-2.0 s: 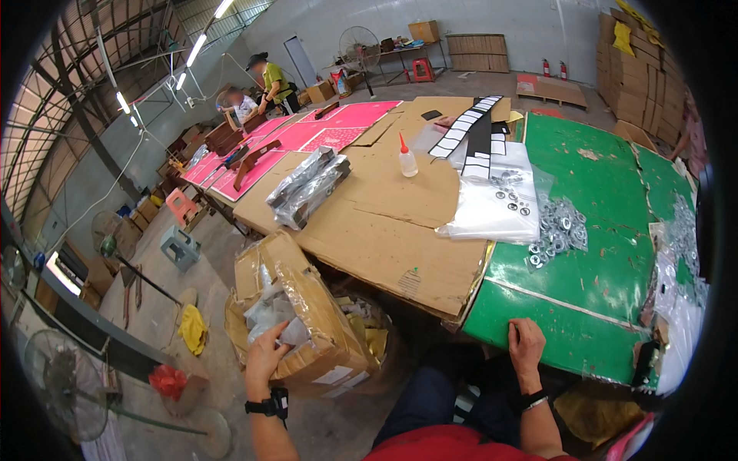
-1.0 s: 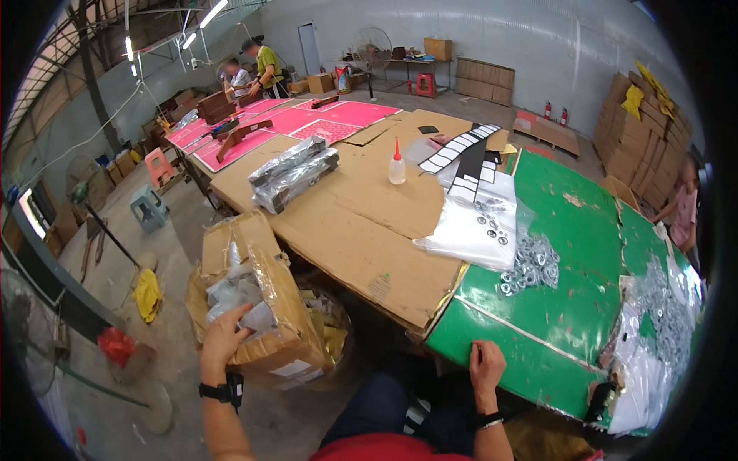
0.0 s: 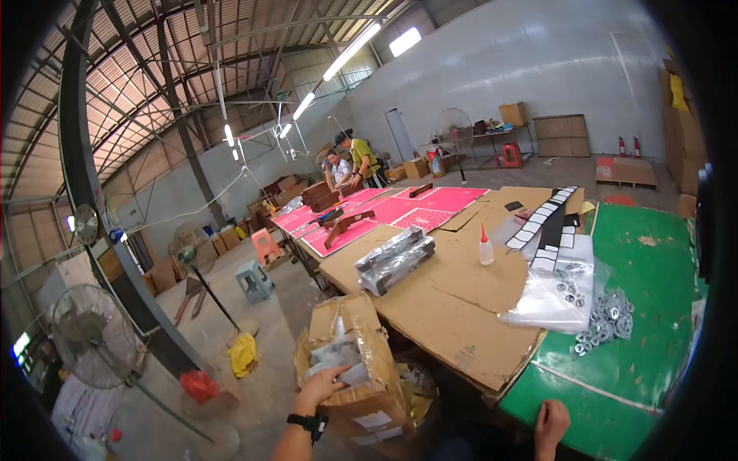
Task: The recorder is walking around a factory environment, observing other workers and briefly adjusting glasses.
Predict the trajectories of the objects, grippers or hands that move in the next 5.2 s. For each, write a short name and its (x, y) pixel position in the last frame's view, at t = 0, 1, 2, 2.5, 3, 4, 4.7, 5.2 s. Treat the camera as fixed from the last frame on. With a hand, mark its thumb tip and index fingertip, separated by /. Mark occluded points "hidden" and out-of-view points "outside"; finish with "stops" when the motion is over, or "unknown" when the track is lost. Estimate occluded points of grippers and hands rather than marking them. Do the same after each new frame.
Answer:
left hand: (344, 386)/(346, 368) (375, 366)/(377, 349) (370, 367)/(373, 351) (343, 377)/(346, 360) (330, 386)/(332, 370) (339, 388)/(340, 371) stops
right hand: (546, 408)/(547, 407) (528, 408)/(532, 409) (529, 408)/(533, 407) (533, 410)/(537, 410) (538, 412)/(541, 411) (545, 411)/(546, 409) stops

